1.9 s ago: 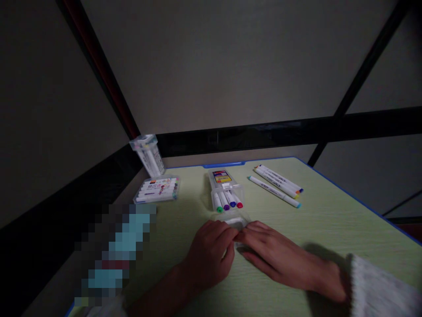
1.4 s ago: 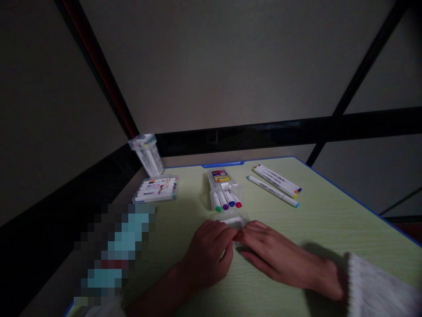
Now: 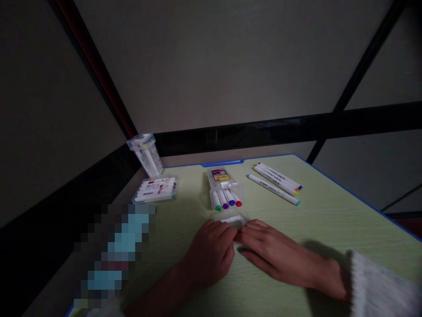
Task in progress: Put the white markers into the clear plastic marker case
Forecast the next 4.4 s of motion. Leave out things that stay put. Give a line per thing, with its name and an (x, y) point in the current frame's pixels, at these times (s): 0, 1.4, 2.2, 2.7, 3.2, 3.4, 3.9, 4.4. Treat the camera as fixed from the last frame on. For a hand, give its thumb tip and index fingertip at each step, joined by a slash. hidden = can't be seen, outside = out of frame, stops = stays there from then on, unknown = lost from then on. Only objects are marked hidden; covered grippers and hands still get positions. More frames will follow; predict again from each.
right hand: (243, 253)/(235, 252) (243, 254)/(234, 251) (243, 254)/(234, 251) (243, 254)/(234, 251) (243, 254)/(233, 249) (243, 254)/(234, 250) (243, 254)/(233, 250) (239, 262)/(234, 251)

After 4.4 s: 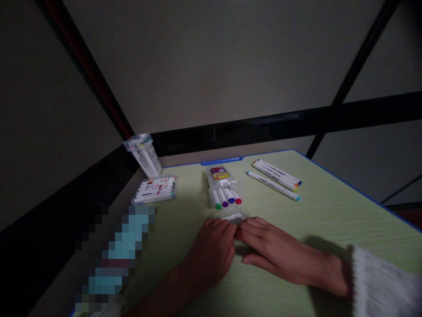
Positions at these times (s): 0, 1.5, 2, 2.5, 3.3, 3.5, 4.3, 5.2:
left hand: (229, 239)/(238, 240) (229, 240)/(238, 239) (230, 240)/(237, 239) (230, 240)/(238, 241) (230, 240)/(236, 243) (229, 244)/(229, 243) (231, 246)/(223, 249) (231, 245)/(225, 251)
right hand: (240, 260)/(235, 249) (242, 256)/(234, 248) (242, 255)/(234, 247) (242, 254)/(235, 248) (242, 249)/(238, 251) (243, 245)/(240, 249) (278, 193)/(273, 185) (281, 196)/(284, 195)

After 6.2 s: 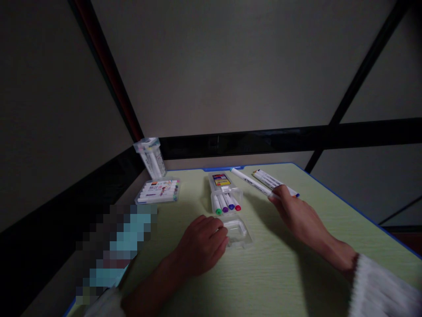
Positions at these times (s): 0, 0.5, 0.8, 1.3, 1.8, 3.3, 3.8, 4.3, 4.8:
white marker with light blue ends: (258, 185) (244, 192) (234, 206) (243, 217) (253, 222) (247, 253) (242, 244) (238, 230) (230, 213)
left hand: (227, 236)/(227, 237) (213, 222)/(216, 203) (214, 222)/(211, 198) (205, 213)/(214, 201) (230, 243)/(239, 225) outside/(260, 288) outside/(257, 268) (251, 276)/(251, 257) (234, 240)/(238, 232)
right hand: (272, 199)/(273, 199) (264, 207)/(264, 207) (257, 217)/(255, 218) (262, 225)/(257, 227) (264, 212)/(257, 211) (242, 243)/(258, 265) (240, 242)/(257, 262) (240, 235)/(253, 256) (238, 236)/(242, 252)

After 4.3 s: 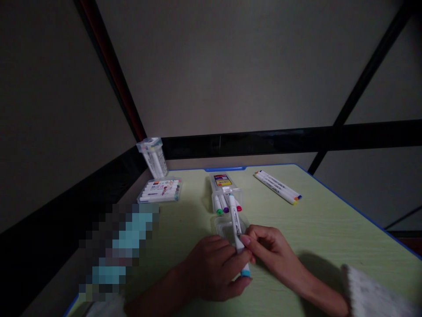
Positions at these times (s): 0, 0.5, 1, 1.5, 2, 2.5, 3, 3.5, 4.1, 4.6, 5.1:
white marker with light blue ends: (237, 231) (230, 213) stops
left hand: (250, 277)/(250, 258) (233, 241)/(238, 233) (233, 241)/(239, 230) (233, 241)/(240, 228) (232, 241)/(241, 227) (232, 241)/(241, 227) (232, 241)/(241, 225) (231, 242)/(241, 225) stops
right hand: (240, 235)/(253, 257) (238, 237)/(242, 252) (238, 235)/(240, 249) (237, 236)/(238, 247) (236, 236)/(238, 248) (236, 237)/(238, 247) (236, 237)/(238, 246) (236, 238)/(239, 246) (235, 238)/(239, 246) (236, 238)/(238, 246) (235, 238)/(235, 243)

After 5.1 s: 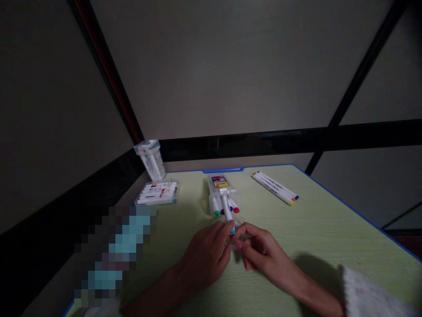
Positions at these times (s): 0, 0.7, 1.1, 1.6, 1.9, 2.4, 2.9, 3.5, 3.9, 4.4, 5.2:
white marker with light blue ends: (228, 212) (227, 211) (228, 211) (226, 204) (224, 201) stops
left hand: (228, 244)/(236, 225) (229, 244)/(239, 224) (229, 246)/(239, 225) (227, 245)/(235, 217) (227, 246)/(236, 216) (227, 248)/(237, 232) (228, 247)/(236, 243) (229, 246)/(230, 250) (230, 246)/(228, 257) (231, 248)/(228, 258) (236, 255)/(228, 265)
right hand: (232, 240)/(233, 246) (232, 241)/(236, 249) (232, 243)/(235, 251) (231, 245)/(233, 252) (232, 246)/(234, 255) (233, 247)/(236, 256) (234, 248)/(236, 257) (236, 246)/(235, 257) (240, 250)/(237, 260) (250, 230)/(246, 236) (263, 214)/(258, 203)

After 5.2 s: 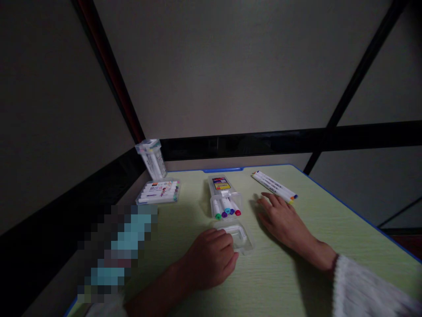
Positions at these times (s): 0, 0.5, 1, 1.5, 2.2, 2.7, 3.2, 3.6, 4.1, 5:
white marker with yellow ends: (271, 188) (271, 188) (271, 188) (270, 190) (269, 190) (268, 190) (269, 188) (267, 190) (265, 194) (250, 189)
left hand: (237, 251)/(229, 262) (236, 251)/(229, 262) (237, 253)/(229, 262) (237, 252)/(229, 261) (237, 254)/(229, 262) (236, 254)/(228, 262) (236, 254)/(227, 262) (236, 253)/(228, 262) (236, 254)/(228, 262) (233, 248)/(235, 250)
right hand: (262, 212)/(258, 202) (261, 212)/(260, 202) (261, 211)/(263, 201) (262, 210)/(266, 202) (266, 206)/(270, 197) (275, 200)/(276, 192) (277, 199)/(275, 195) (280, 200)/(273, 197) (275, 202)/(273, 200) (261, 208)/(256, 200)

